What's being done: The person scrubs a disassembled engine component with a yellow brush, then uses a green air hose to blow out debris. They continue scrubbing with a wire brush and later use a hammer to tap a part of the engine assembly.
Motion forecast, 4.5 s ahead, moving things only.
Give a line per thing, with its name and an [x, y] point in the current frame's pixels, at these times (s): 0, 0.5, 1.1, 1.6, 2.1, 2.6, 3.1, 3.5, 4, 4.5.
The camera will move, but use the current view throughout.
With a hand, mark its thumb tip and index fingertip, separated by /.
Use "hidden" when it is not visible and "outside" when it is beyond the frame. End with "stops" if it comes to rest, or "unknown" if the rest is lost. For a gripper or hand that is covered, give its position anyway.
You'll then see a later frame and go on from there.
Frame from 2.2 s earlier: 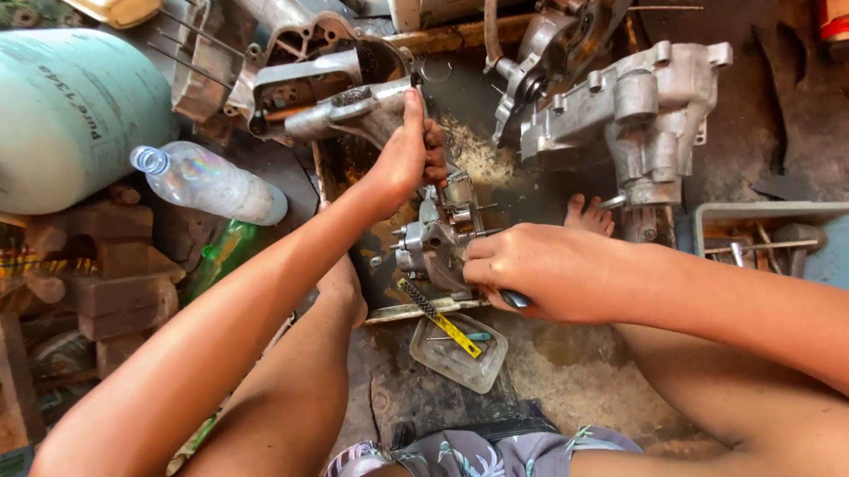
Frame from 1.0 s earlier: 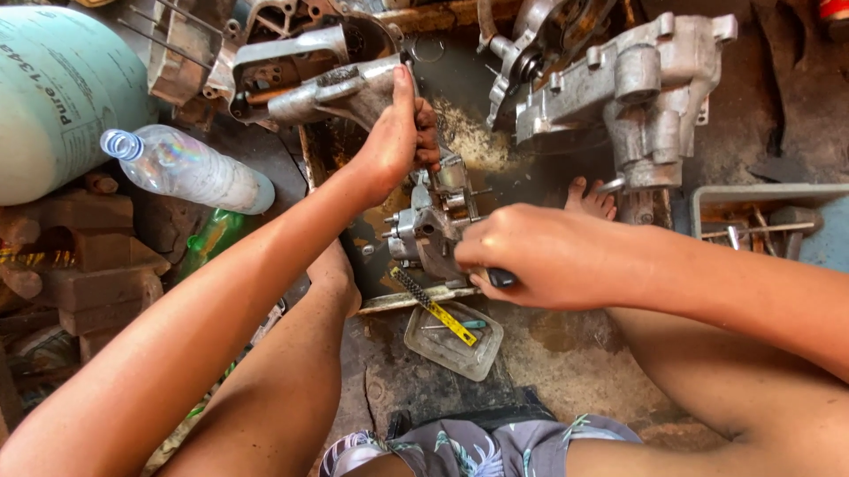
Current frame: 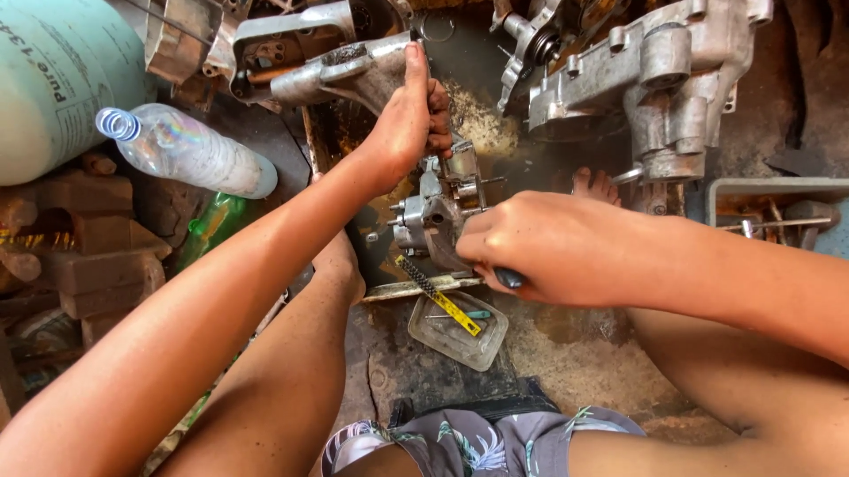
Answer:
black-handled cleaning brush: [503, 274] [505, 267] [534, 182] [529, 213] [537, 231] [525, 244] [525, 248] [540, 189] [531, 208] [503, 255]
right hand: [528, 276]/[515, 278] [517, 266]/[503, 269] [510, 197]/[514, 216] [515, 227]/[530, 238] [521, 238]/[545, 236] [504, 250]/[529, 246] [495, 268]/[506, 266] [514, 207]/[517, 214] [500, 218]/[506, 225] [487, 241]/[502, 251]

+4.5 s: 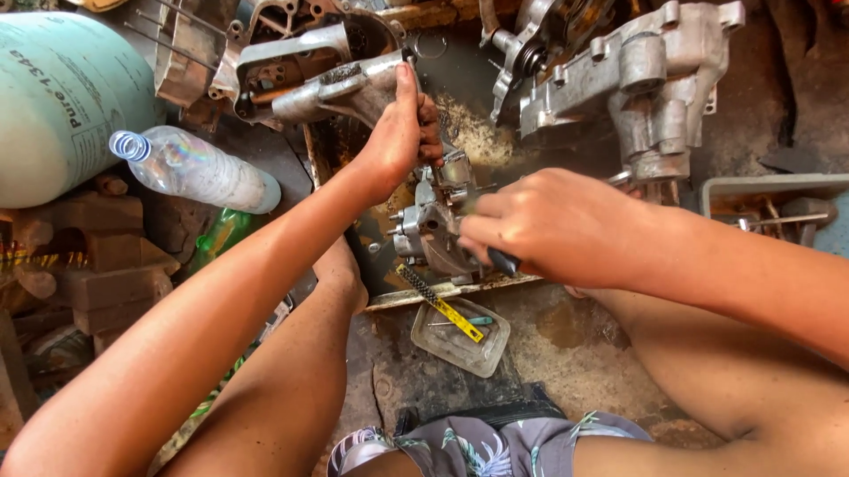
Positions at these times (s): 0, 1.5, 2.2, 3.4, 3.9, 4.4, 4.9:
black-handled cleaning brush: [494, 254] [508, 228] [493, 248] [442, 201] [436, 232] [453, 220] [488, 202]
metal crankcase half with long arm and studs: [426, 191] [424, 191] [424, 192] [406, 191] [410, 189] stops
right hand: [478, 242]/[492, 250] [474, 259]/[501, 241] [515, 228]/[499, 236] [421, 228]/[414, 222] [415, 251]/[406, 247] [432, 244]/[421, 238] [475, 217]/[499, 232]

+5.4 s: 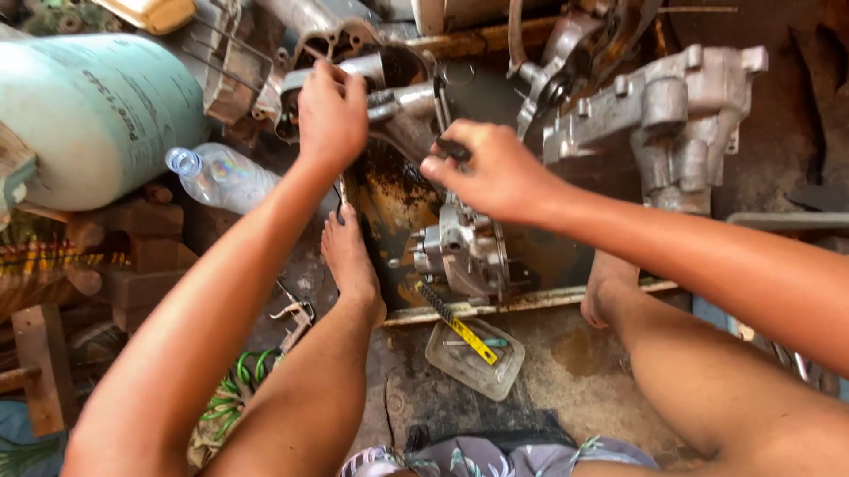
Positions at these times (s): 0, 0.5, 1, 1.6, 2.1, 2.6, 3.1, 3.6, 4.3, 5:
black-handled cleaning brush: [451, 148] [451, 144] [485, 158] [510, 162] [475, 130] [447, 93] [418, 128] [463, 105] [472, 106] [462, 53]
metal crankcase half with long arm and studs: [450, 205] [447, 195] [457, 180] [465, 182] [462, 196] [463, 183] [456, 194] [464, 188] [430, 189] [428, 170]
left hand: [355, 74]/[349, 83] [345, 173]/[328, 106] [356, 157]/[342, 112] [332, 191]/[309, 154] [348, 271]/[306, 266] [367, 270]/[322, 269] [355, 303]/[324, 318] [359, 261]/[359, 303] [337, 276]/[323, 327] [328, 198]/[308, 198]
right hand: [425, 166]/[433, 164] [433, 152]/[445, 184] [464, 162]/[480, 198] [481, 161]/[510, 218] [457, 151]/[492, 168] [460, 110]/[467, 119] [438, 137]/[445, 140] [446, 113]/[463, 141] [447, 110]/[466, 146] [451, 64]/[461, 91]

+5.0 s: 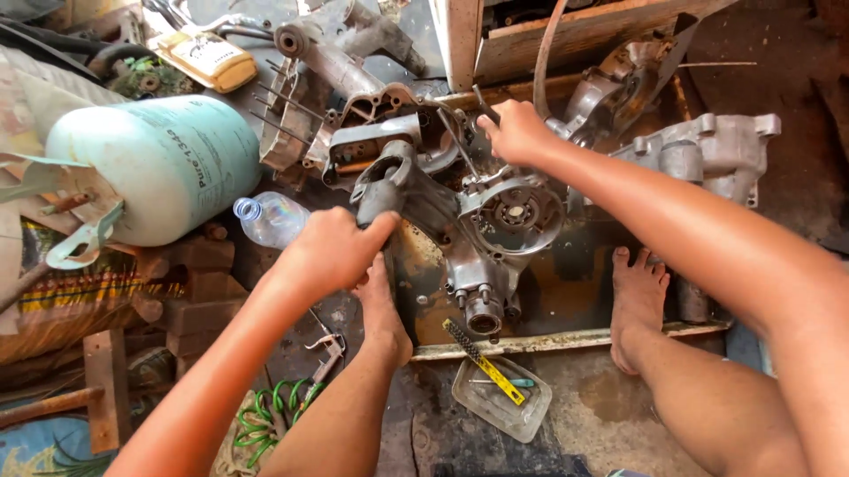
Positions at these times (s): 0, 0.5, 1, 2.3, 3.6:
black-handled cleaning brush: [490, 114] [474, 106] [479, 105] [527, 198] [540, 203]
metal crankcase half with long arm and studs: [458, 219] [458, 207] [457, 203] [470, 191] [466, 212]
left hand: [370, 245]/[352, 244] [355, 233]/[372, 187] [400, 140]/[369, 183] [443, 123]/[412, 87] [430, 127]/[403, 116]
right hand: [479, 123]/[488, 146] [466, 126]/[470, 123] [474, 125]/[477, 113] [517, 204]/[530, 203] [535, 207]/[537, 218]

